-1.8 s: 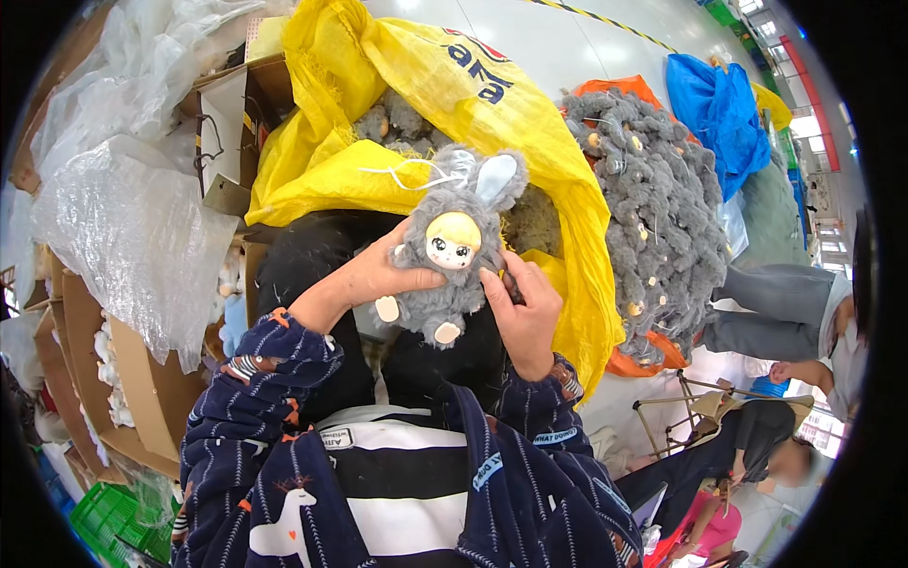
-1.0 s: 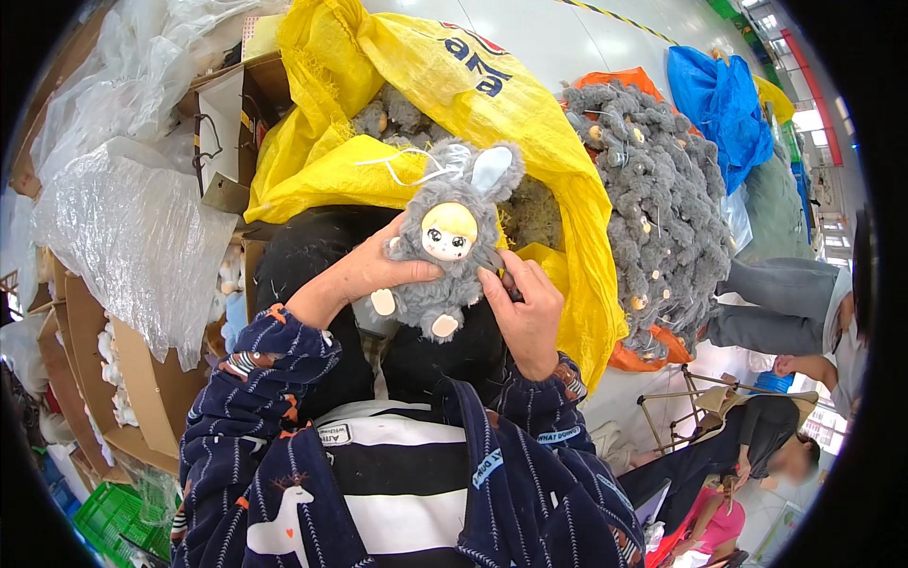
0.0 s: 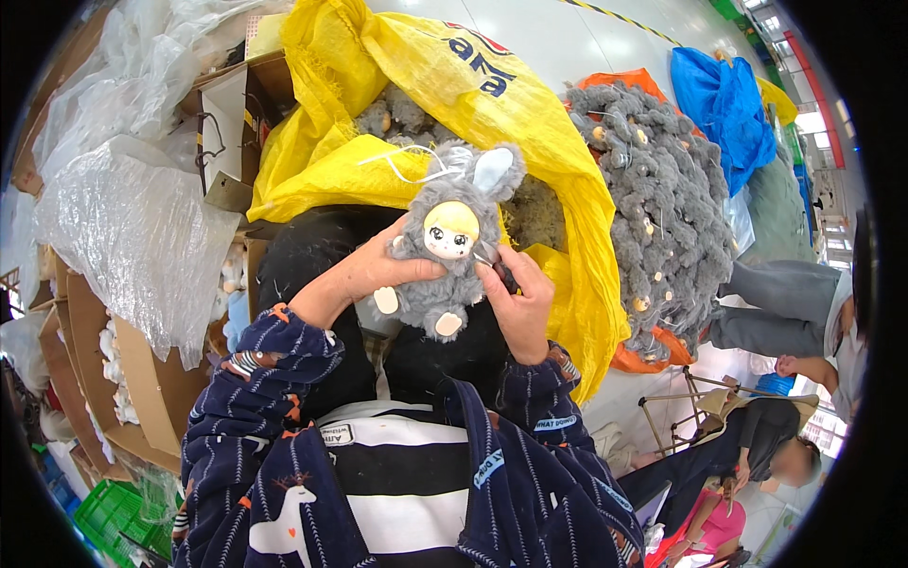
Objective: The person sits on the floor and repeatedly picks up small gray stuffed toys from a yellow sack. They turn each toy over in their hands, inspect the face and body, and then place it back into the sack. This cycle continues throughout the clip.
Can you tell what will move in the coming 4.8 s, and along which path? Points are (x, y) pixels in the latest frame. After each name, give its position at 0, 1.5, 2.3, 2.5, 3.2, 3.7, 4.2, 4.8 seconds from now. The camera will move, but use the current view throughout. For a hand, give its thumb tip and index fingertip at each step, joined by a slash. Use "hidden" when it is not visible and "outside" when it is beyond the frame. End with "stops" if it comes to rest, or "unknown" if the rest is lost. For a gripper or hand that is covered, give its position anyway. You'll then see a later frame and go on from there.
left hand: (443, 271)/(447, 214) (440, 271)/(454, 235) unknown

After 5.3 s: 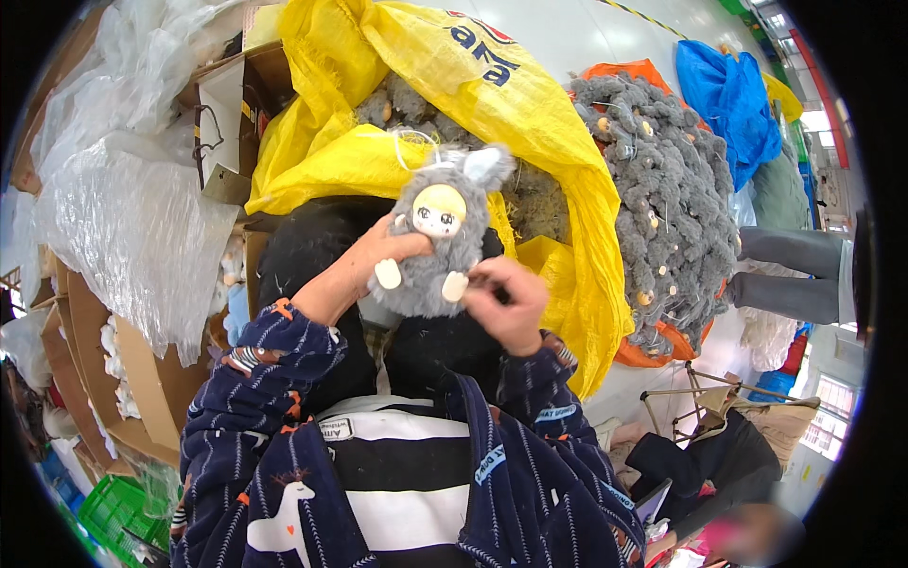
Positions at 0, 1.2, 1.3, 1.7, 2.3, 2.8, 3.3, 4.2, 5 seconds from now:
gray plush bunny doll: (436, 227) (444, 236) (445, 236) (448, 230) (439, 214) (435, 202) (637, 173) hidden hidden
small metal thread snips: (491, 287) (486, 252) (486, 252) (518, 253) (550, 245) (451, 290) hidden hidden hidden
left hand: (434, 256)/(449, 227) (438, 261)/(451, 223) (437, 261)/(451, 224) (440, 258)/(452, 218) (435, 245)/(436, 184) (426, 230)/(427, 185) (398, 208)/(402, 178) (423, 243)/(430, 228) (422, 243)/(430, 227)
right hand: (464, 288)/(476, 269) (483, 265)/(492, 243) (482, 265)/(492, 244) (496, 266)/(496, 247) (523, 244)/(526, 245) (438, 285)/(449, 260) (657, 247)/(669, 240) (481, 183)/(493, 199) (473, 196)/(497, 201)

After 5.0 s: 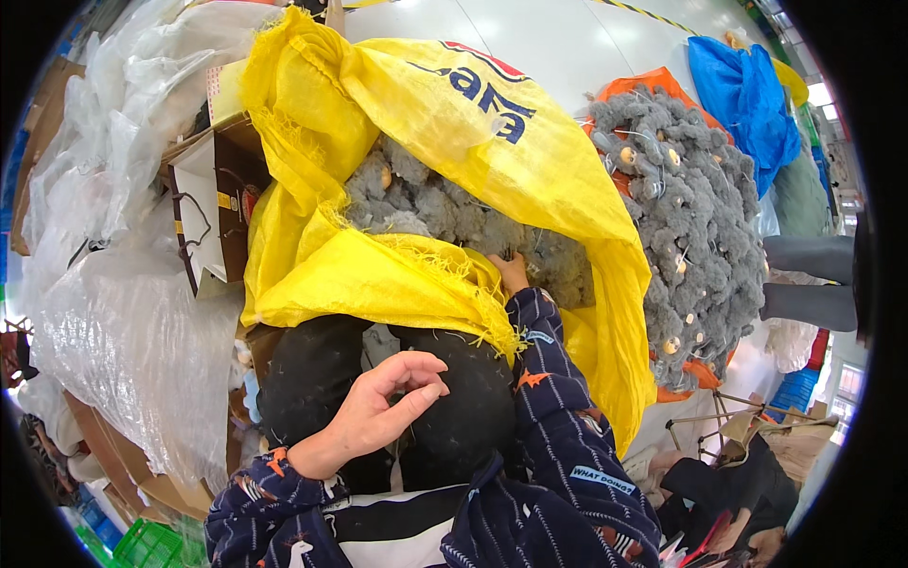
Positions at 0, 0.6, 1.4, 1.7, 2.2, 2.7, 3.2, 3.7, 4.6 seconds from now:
gray plush bunny doll: hidden (525, 300) (440, 404) (402, 406) (465, 370) (438, 354) (420, 340) (421, 318) (430, 367)
small metal thread snips: hidden hidden (549, 361) (481, 369) (571, 310) (514, 397) (482, 421) (497, 409) (536, 415)
left hand: (432, 391)/(440, 369) (436, 366)/(452, 336) (437, 448)/(429, 352) (384, 364)/(401, 332) (419, 433)/(448, 360) (433, 399)/(441, 344) (426, 383)/(428, 333) (404, 376)/(398, 308) (379, 339)/(423, 312)
right hand: (488, 255)/(514, 253) (568, 323)/(522, 321) (489, 365)/(492, 357) (427, 375)/(429, 349) (508, 307)/(509, 285) (489, 397)/(494, 374) (469, 422)/(470, 392) (465, 395)/(476, 395) (488, 428)/(504, 362)

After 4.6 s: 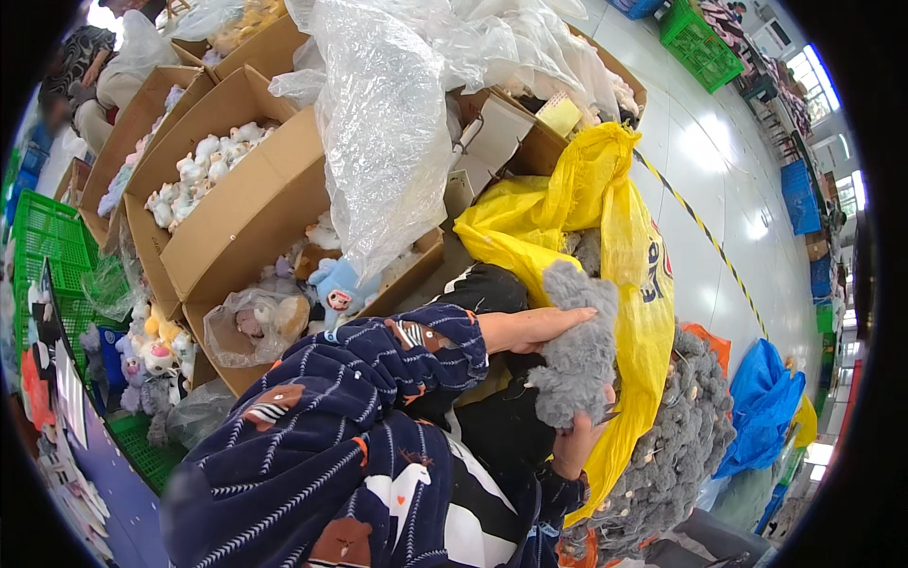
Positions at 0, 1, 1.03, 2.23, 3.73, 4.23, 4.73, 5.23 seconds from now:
gray plush bunny doll: (579, 352) (728, 441) (737, 454) hidden hidden hidden hidden hidden
gray plush bunny doll: hidden hidden hidden hidden (535, 359) (519, 363) (529, 324) (526, 310)
small metal thread snips: (604, 419) (664, 491) (668, 495) hidden hidden hidden (580, 415) (585, 402)
left hand: (593, 313)/(596, 325) (565, 367)/(575, 350) (571, 360)/(579, 347) (586, 347)/(588, 345) (532, 399)/(562, 350) (535, 404)/(553, 387) (554, 376)/(567, 360) (555, 356)/(562, 339)
right hand: (578, 409)/(604, 382) (675, 477)/(676, 466) (683, 482)/(687, 471) (562, 385)/(580, 388) (625, 383)/(637, 376) (619, 376)/(625, 369) (575, 395)/(584, 386) (565, 389)/(564, 391)

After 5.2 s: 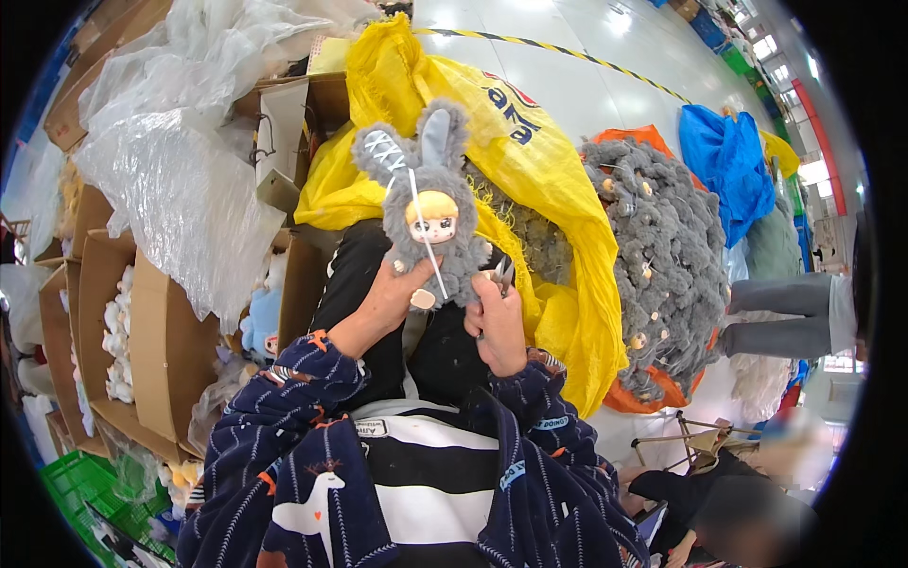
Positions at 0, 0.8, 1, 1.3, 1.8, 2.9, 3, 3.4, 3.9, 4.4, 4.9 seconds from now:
gray plush bunny doll: (433, 230) (684, 254) stops
gray plush bunny doll: hidden hidden hidden hidden hidden hidden hidden hidden (484, 213) (540, 187) (504, 203)
small metal thread snips: (502, 278) (561, 250) (572, 245) (585, 238) (479, 422) hidden hidden hidden hidden hidden hidden
yellow woven sack: (480, 168) (480, 168) (483, 174) (488, 171) (477, 230) (528, 194) (529, 191) (527, 182) (498, 169) (487, 149) (487, 149)
left hand: (434, 261)/(434, 239) (436, 272)/(446, 267) (436, 275)/(445, 271) (433, 275)/(442, 271) (418, 261)/(427, 245) (432, 278)/(439, 272) (430, 278)/(437, 271) (463, 234)/(469, 220) (410, 284)/(424, 268) (469, 246)/(472, 218) (486, 243)/(492, 205)
right hand: (471, 282)/(473, 283) (603, 260)/(633, 249) (577, 285)/(600, 277) (567, 237)/(565, 235) (440, 454)/(481, 425) (695, 261)/(704, 260) (691, 255)/(703, 252) (483, 281)/(486, 278) (496, 223)/(501, 209) (559, 194)/(564, 191) (571, 150)/(569, 145)

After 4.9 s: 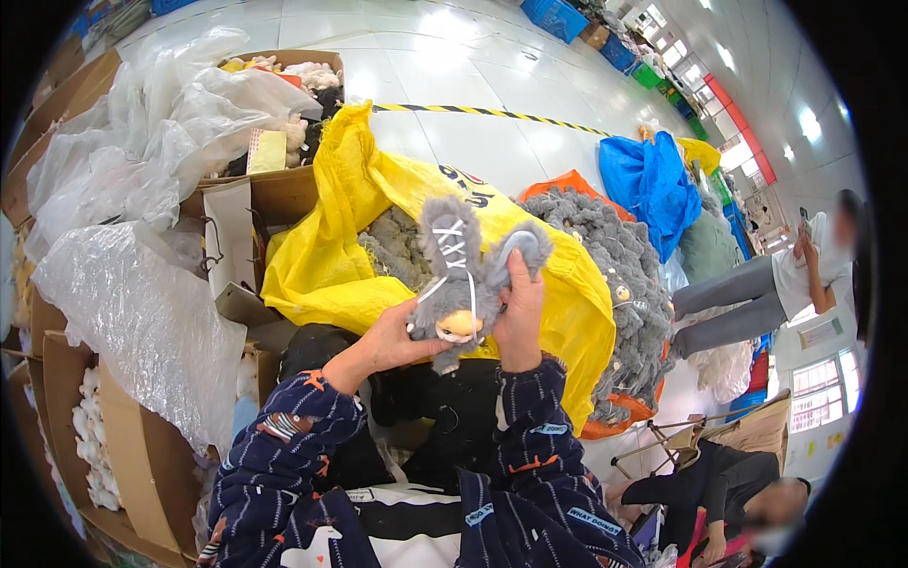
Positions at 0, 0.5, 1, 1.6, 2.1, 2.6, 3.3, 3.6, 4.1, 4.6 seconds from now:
gray plush bunny doll: (460, 307) (438, 293) (427, 281) (437, 282) (439, 280) (437, 281) (438, 280) (439, 284) (422, 266) (417, 272)
small metal thread snips: hidden (510, 273) (486, 291) (468, 251) (492, 263) (470, 247) (484, 247) (482, 252) (493, 285) (468, 296)
left hand: (448, 345)/(447, 306) (440, 327)/(435, 295) (426, 316)/(410, 280) (417, 322)/(409, 282) (417, 318)/(409, 282) (417, 317)/(409, 282) (413, 319)/(406, 280) (415, 319)/(408, 281) (430, 298)/(416, 268) (429, 300)/(423, 280)
right hand: (516, 250)/(513, 243) (492, 268)/(489, 255) (469, 283)/(478, 273) (457, 247)/(468, 236) (476, 261)/(486, 241) (469, 258)/(478, 239) (476, 253)/(487, 236) (462, 248)/(479, 237) (475, 281)/(482, 266) (453, 292)/(451, 294)

